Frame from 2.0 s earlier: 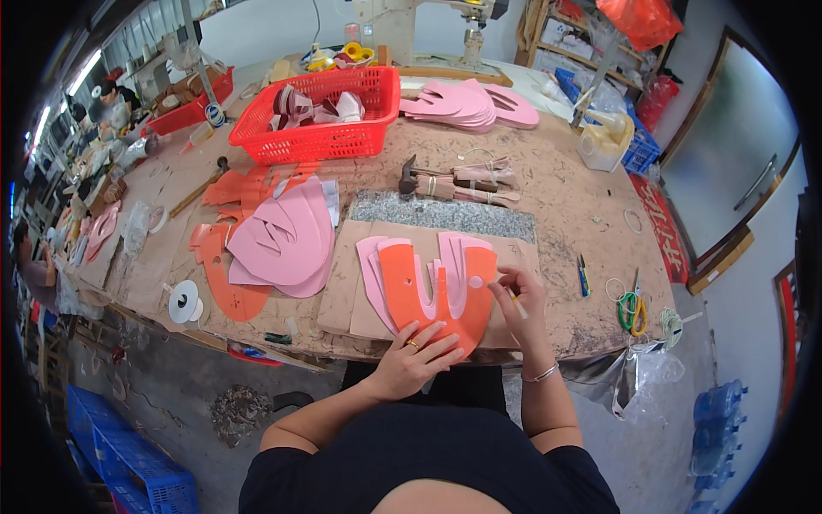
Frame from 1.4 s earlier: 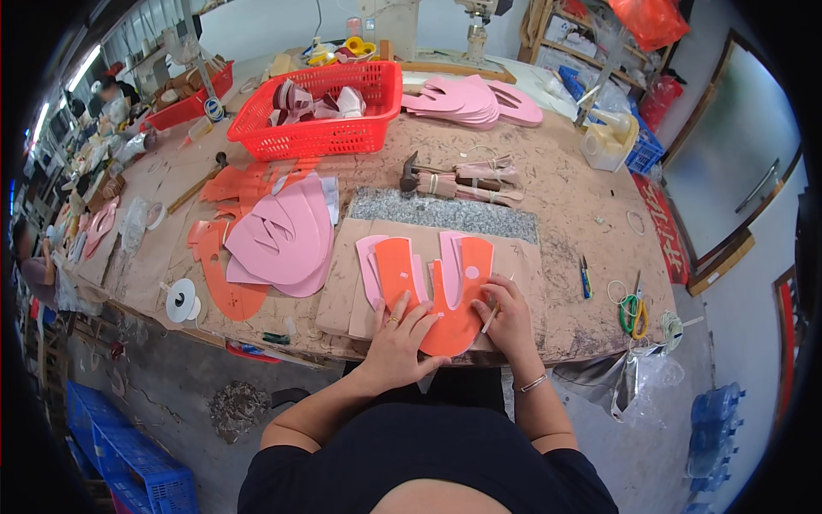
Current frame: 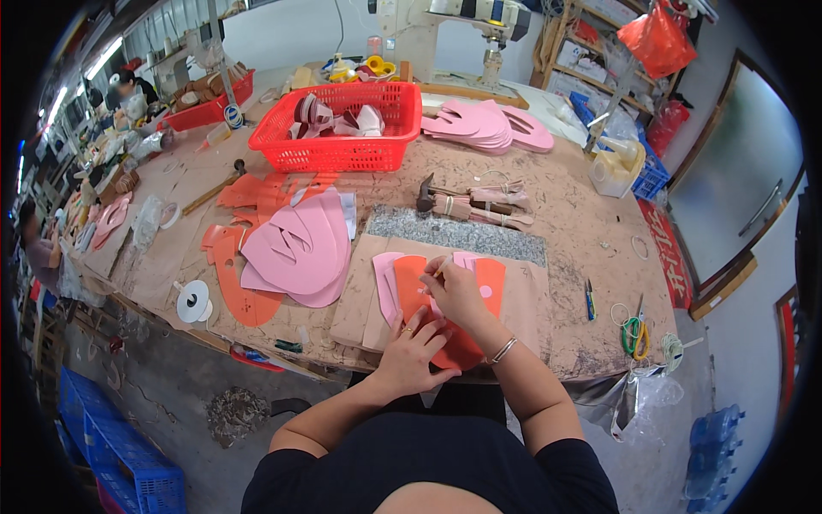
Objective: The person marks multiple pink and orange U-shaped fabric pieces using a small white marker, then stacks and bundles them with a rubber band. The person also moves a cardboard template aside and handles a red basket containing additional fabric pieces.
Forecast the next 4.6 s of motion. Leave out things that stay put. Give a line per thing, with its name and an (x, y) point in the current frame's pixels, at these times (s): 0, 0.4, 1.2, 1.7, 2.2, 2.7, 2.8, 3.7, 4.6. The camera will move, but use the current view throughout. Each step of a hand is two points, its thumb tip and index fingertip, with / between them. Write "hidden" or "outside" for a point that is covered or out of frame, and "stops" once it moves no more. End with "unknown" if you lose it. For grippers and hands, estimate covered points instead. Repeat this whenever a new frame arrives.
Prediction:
orange U-shaped template: (450, 315) (450, 314) (449, 315) (448, 315) (450, 320) (324, 195) (283, 195) (449, 322) (448, 318)
small white marker: (435, 272) (507, 262) (504, 276) (475, 308) (515, 297) (554, 304) (555, 303) (499, 323) (496, 322)
pink U-shaped fabric piece: hidden hidden hidden hidden hidden (360, 211) (297, 203) (291, 247) (291, 247)
right hand: (422, 278)/(425, 273) (489, 260)/(492, 257) (494, 270)/(492, 269) (460, 311)/(458, 306) (508, 292)/(501, 290) (550, 295)/(541, 295) (549, 295)/(540, 294) (480, 324)/(489, 312) (480, 320)/(488, 310)

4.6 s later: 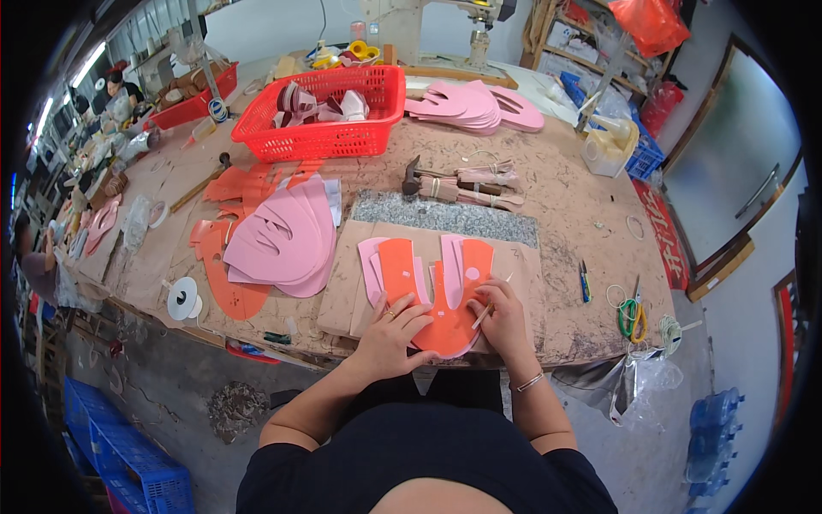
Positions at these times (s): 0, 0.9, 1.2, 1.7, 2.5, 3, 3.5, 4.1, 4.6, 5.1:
orange U-shaped template: (438, 303) (440, 306) (439, 305) (438, 304) (437, 301) (440, 301) (430, 267) (441, 282) (293, 219) (431, 299)
small white marker: (488, 306) (418, 256) (418, 257) (484, 254) (455, 288) (499, 272) (517, 298) (486, 334) (504, 324) (505, 311)
pink U-shaped fabric piece: (448, 276) (448, 276) (448, 276) (448, 276) (448, 276) (448, 276) (448, 276) (445, 292) (296, 211) (288, 234)
left hand: (434, 356)/(429, 319) (435, 354)/(433, 317) (436, 355)/(434, 317) (436, 354)/(430, 320) (436, 354)/(430, 320) (431, 352)/(430, 319) (416, 307)/(433, 289) (422, 322)/(435, 302) (284, 257)/(289, 247) (422, 355)/(427, 356)
right hand: (471, 304)/(479, 294) (410, 258)/(415, 252) (412, 260)/(414, 254) (476, 252)/(478, 250) (445, 293)/(445, 287) (486, 276)/(484, 271) (501, 293)/(497, 287) (471, 324)/(474, 312) (489, 310)/(490, 304) (477, 295)/(492, 262)

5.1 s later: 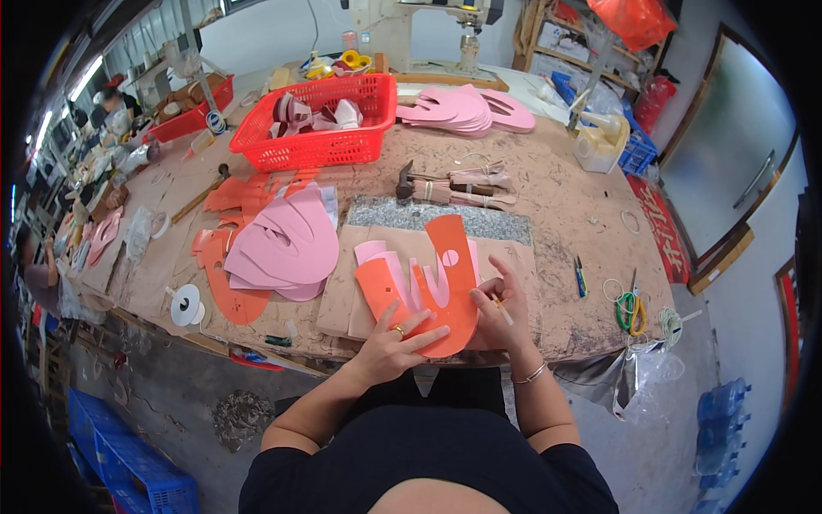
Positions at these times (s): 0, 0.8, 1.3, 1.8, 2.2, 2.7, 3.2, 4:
small white marker: (501, 308) (491, 320) (496, 302) (420, 270) (409, 271) (473, 255) (473, 253) (475, 286)
left hand: (420, 354)/(425, 355) (439, 364)/(431, 330) (441, 359)/(434, 327) stops
right hand: (473, 294)/(486, 261) (479, 306)/(479, 294) (486, 283)/(487, 275) (411, 273)/(414, 268) (402, 271)/(402, 266) (464, 253)/(466, 249) (464, 252)/(465, 250) (470, 284)/(464, 280)

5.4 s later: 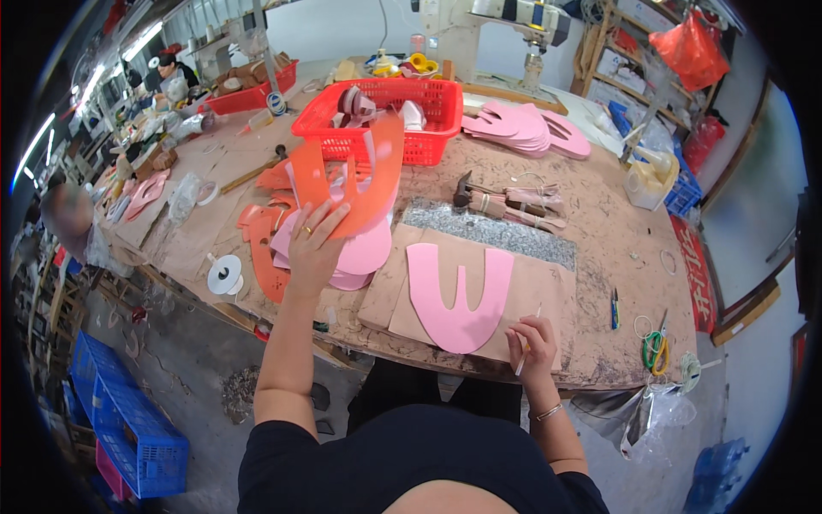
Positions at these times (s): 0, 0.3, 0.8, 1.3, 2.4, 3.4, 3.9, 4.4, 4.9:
orange U-shaped template: (347, 186) (449, 284) (461, 303) (461, 300) (456, 300) (456, 302) stops
small white marker: (528, 344) (524, 317) (511, 308) (508, 310) (443, 258) (509, 263) (508, 260) (477, 293) (528, 288)
pink U-shaped fabric piece: (352, 190) (349, 224) stops
left hand: (349, 236)/(347, 224) (429, 337)/(442, 332) (447, 353)/(449, 317) (452, 358)/(450, 314) (454, 356)/(454, 317) (454, 357)/(452, 318) (453, 356)/(452, 319) (454, 356)/(453, 319) (450, 346)/(456, 320)
right hand: (506, 330)/(514, 327) (509, 313)/(518, 291) (495, 302)/(508, 268) (494, 300)/(509, 267) (439, 262)/(443, 255) (500, 261)/(504, 260) (498, 262)/(503, 261) (467, 296)/(470, 294) (523, 284)/(521, 281)

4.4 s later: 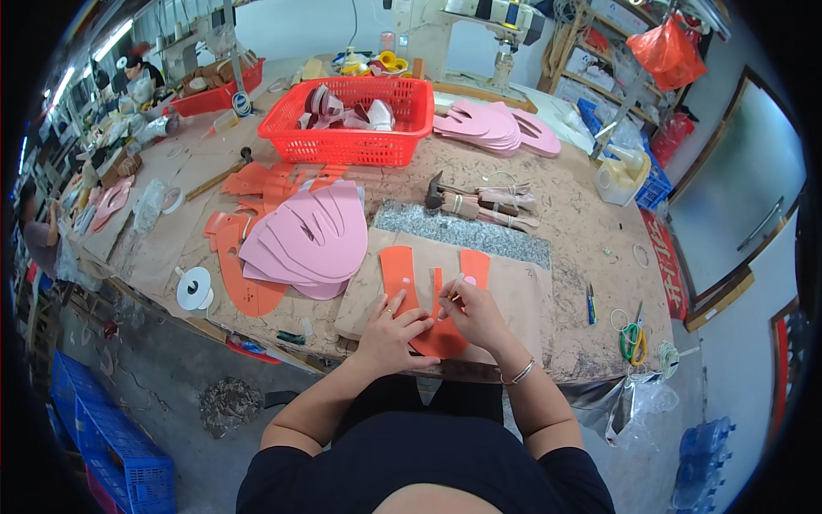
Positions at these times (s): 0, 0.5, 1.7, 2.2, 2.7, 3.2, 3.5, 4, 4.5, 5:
orange U-shaped template: (437, 308) (438, 311) (514, 291) (503, 292) (527, 302) stops
small white marker: (453, 297) (504, 288) hidden hidden hidden hidden hidden hidden hidden hidden
pink U-shaped fabric piece: hidden (442, 305) (315, 231) (316, 220) (390, 183) hidden hidden hidden hidden hidden
stack of pink U-shaped fabric pieces: (307, 239) (307, 239) (307, 239) (306, 230) (376, 182) (419, 245) (385, 264) (420, 243) (431, 253) (409, 245)
pale rubber band: hidden hidden hidden hidden hidden hidden hidden hidden (453, 258) (464, 226)
left hand: (433, 360)/(429, 323) (428, 351)/(432, 324) (292, 282)/(295, 278) (303, 238)/(298, 238) (364, 244)/(353, 216) (393, 279)/(397, 263) (370, 273)/(378, 242) (424, 282)/(428, 258) (436, 280)/(437, 262) (420, 284)/(422, 257)
right hand: (443, 300)/(446, 298) (498, 284)/(496, 282) (533, 296)/(538, 282) (527, 301)/(549, 281) (471, 271)/(473, 246) (496, 265)/(500, 245) (604, 297)/(599, 295) (604, 315)/(606, 313) (443, 256)/(439, 254) (475, 251)/(472, 218)

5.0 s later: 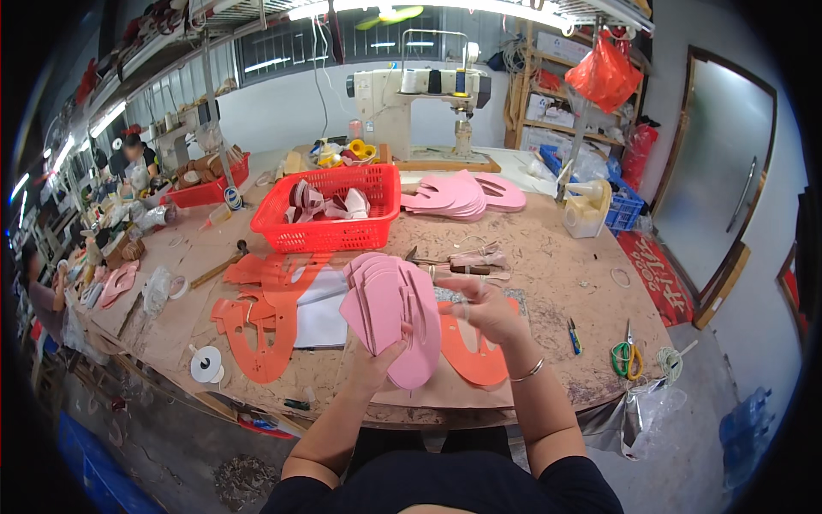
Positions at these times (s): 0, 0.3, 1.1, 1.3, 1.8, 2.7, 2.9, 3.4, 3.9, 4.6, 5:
small white marker: hidden hidden hidden hidden hidden hidden hidden (475, 354) (459, 362) (570, 317) (550, 330)
stack of pink U-shaped fabric pieces: (392, 315) (419, 331) (395, 326) (436, 363) (379, 350) (478, 186) stops
pale rubber band: (430, 290) (429, 336) (456, 303) (443, 347) (348, 331) hidden hidden hidden hidden hidden hidden
orange U-shaped template: (257, 338) (257, 338) (257, 338) (257, 338) (257, 338) (257, 338) (257, 338) (257, 338) (257, 338) (257, 332) (235, 290)
left hand: (405, 346)/(403, 322) (418, 365)/(419, 331) (391, 369)/(398, 342) (409, 390)/(423, 366) (364, 363)/(354, 331) (416, 380)/(420, 362) (320, 364)/(322, 354) (313, 355)/(314, 348) (413, 356)/(421, 351) (302, 358)/(276, 334) (274, 320)/(245, 300)
right hand: (447, 311)/(442, 283) (411, 339)/(408, 300) (460, 316)/(447, 266) (437, 377)/(420, 302) (534, 352)/(537, 347) (589, 355)/(580, 345) (572, 340)/(562, 338) (474, 361)/(476, 354) (459, 367)/(462, 359) (568, 310)/(571, 305) (398, 291)/(396, 279)

